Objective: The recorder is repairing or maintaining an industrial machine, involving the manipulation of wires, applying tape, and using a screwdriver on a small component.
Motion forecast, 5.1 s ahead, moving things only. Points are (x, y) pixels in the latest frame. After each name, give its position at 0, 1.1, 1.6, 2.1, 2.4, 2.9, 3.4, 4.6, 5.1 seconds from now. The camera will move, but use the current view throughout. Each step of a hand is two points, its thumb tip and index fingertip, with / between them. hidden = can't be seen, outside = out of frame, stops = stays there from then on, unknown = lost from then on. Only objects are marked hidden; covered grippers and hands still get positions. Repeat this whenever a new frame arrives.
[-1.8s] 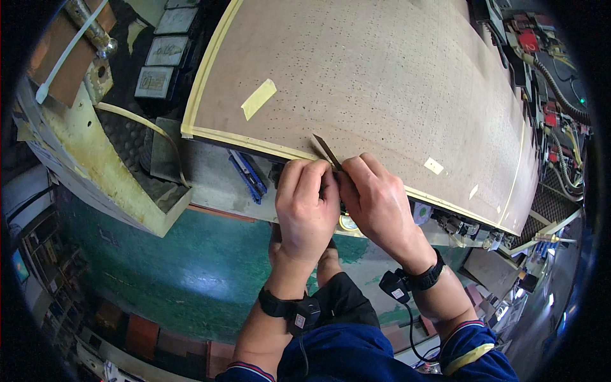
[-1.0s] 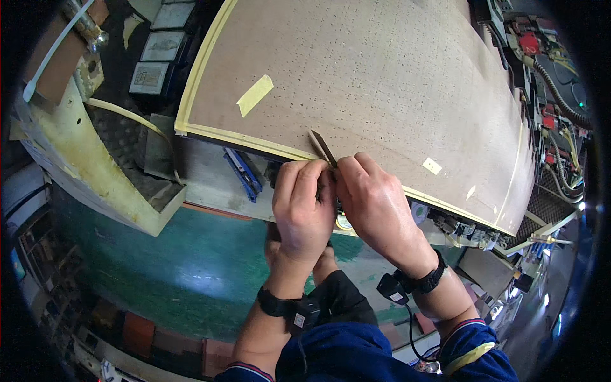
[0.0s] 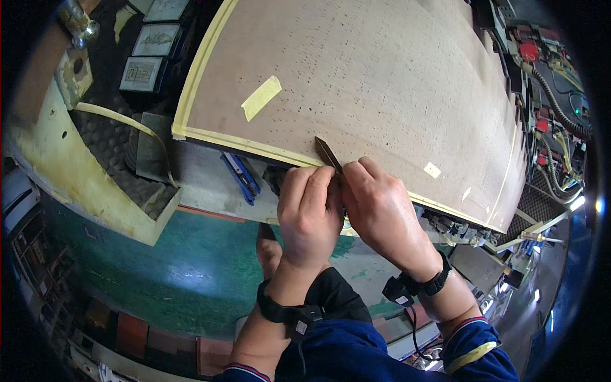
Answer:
flat dark metal blade: (331, 158) (375, 208) stops
small yellow tape strip: hidden (280, 199) (275, 212) (308, 253) (312, 238) (318, 248) (315, 249) (342, 212) (327, 225)
left hand: (329, 180)/(330, 168) (277, 204)/(276, 193) (270, 217)/(272, 205) (308, 250)/(304, 245) (310, 230)/(310, 240) (314, 245)/(313, 255) (316, 245)/(314, 254) (300, 224)/(310, 227) (319, 222)/(328, 229)
right hand: (343, 192)/(348, 182) (376, 220)/(375, 223) (367, 235)/(372, 232) (339, 245)/(349, 240) (338, 239)/(350, 241) (316, 245)/(323, 253) (317, 247)/(324, 251) (341, 212)/(350, 218) (326, 226)/(335, 230)

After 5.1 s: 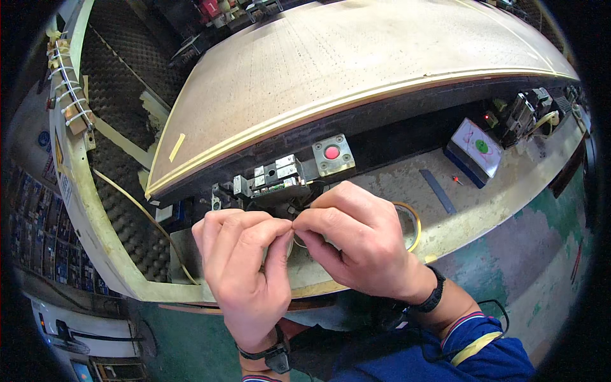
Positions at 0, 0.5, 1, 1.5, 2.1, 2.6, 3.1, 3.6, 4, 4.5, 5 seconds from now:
small yellow tape strip: (292, 225) (293, 223) (282, 217) (280, 224) (309, 181) stops
small yellow tape strip: hidden hidden (319, 226) (312, 223) (301, 219) stops
left hand: (288, 232)/(284, 223) (285, 231)/(279, 230) (272, 223)/(265, 224) (274, 225)/(266, 227) (225, 247)/(218, 236) (229, 266)/(214, 243) (215, 267)/(202, 248) (216, 266)/(206, 254) (226, 266)/(215, 258) (236, 261)/(226, 258) (238, 263)/(230, 260)
right hand: (304, 233)/(303, 222) (325, 184)/(324, 178) (339, 227)/(339, 218) (298, 227)/(296, 218) (325, 187)/(323, 182) (321, 201)/(324, 192) (323, 190)/(316, 179) (322, 198)/(330, 189) (324, 188)/(320, 179) (326, 187)/(321, 176) (321, 184)/(323, 177)

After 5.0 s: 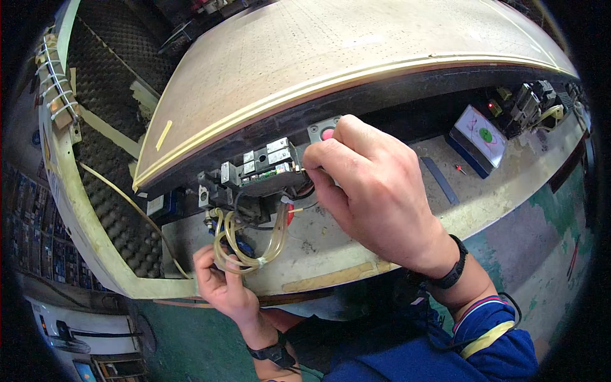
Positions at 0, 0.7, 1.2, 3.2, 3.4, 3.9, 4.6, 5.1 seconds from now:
small yellow tape strip: (296, 210) (296, 210) (293, 210) (305, 168) stops
right hand: (318, 170)/(321, 162) (321, 169)/(319, 159) (322, 218)/(313, 202) (323, 186)/(326, 169) (326, 187)/(327, 169) (322, 173)/(323, 166) (328, 174)/(326, 168) (328, 177)/(326, 169)

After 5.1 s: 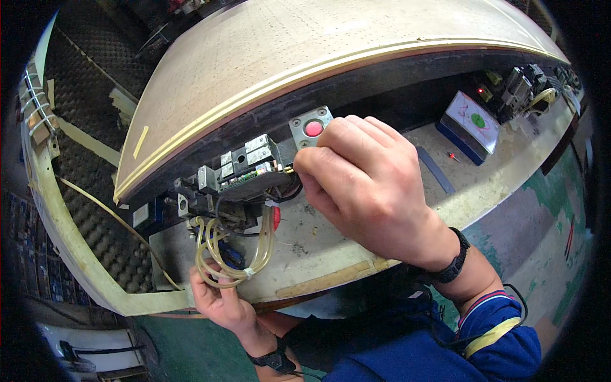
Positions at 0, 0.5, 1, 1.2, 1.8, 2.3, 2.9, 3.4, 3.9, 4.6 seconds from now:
left hand: (221, 274)/(212, 259) (221, 274)/(213, 259) (222, 274)/(213, 258) (224, 269)/(218, 264) (225, 270)/(220, 266) stops
right hand: (315, 175)/(312, 166) (308, 176)/(309, 168) (312, 173)/(311, 167) (313, 172)/(310, 167) (314, 172)/(309, 169) (314, 173)/(312, 162) (308, 167)/(308, 160) (307, 164)/(311, 162) (428, 111)/(429, 100) (472, 151)/(476, 153)

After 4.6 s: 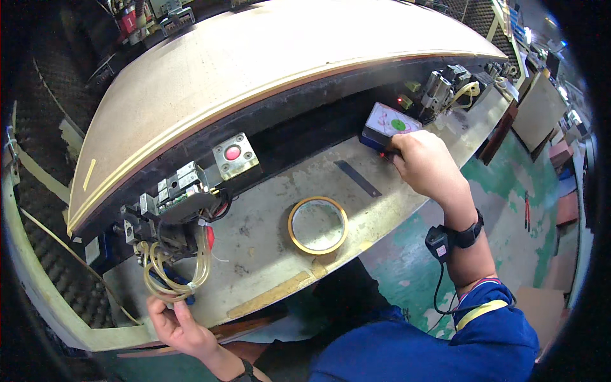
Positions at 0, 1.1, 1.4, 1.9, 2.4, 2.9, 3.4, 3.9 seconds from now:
small bit with red collar: (383, 155) (171, 175) (172, 174) (169, 181) (226, 159) hidden hidden hidden
left hand: (175, 300)/(174, 299) (189, 293)/(184, 295) (188, 293)/(185, 297) (188, 292)/(185, 296) (153, 285)/(128, 279) (196, 231)/(170, 196) (190, 229)/(172, 205) (184, 238)/(163, 225)
right hand: (395, 155)/(399, 157) (181, 170)/(185, 167) (181, 168)/(183, 164) (179, 161)/(184, 157) (240, 160)/(241, 154) (236, 198)/(235, 187) (238, 201)/(239, 191) (232, 203)/(234, 193)

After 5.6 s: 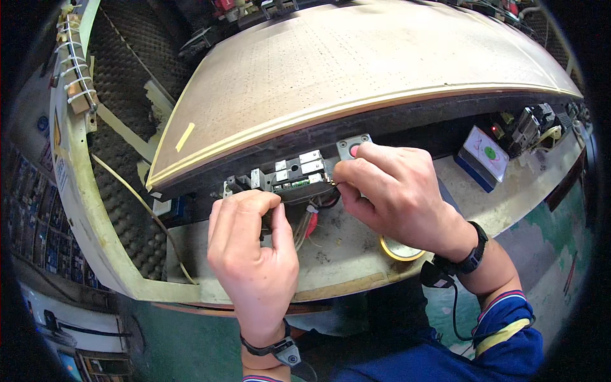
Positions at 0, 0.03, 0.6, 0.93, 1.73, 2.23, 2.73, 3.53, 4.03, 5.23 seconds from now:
small bit with red collar: hidden hidden hidden hidden hidden hidden (300, 140) (290, 163) (294, 145) (381, 120)
right hand: (345, 188)/(353, 180) (345, 187)/(353, 180) (345, 188)/(358, 184) (345, 188)/(352, 180) (348, 187)/(358, 184) (414, 175)/(384, 168) (306, 144)/(304, 137) (296, 158)/(293, 155) (294, 138)/(291, 139) (358, 94)/(345, 108)

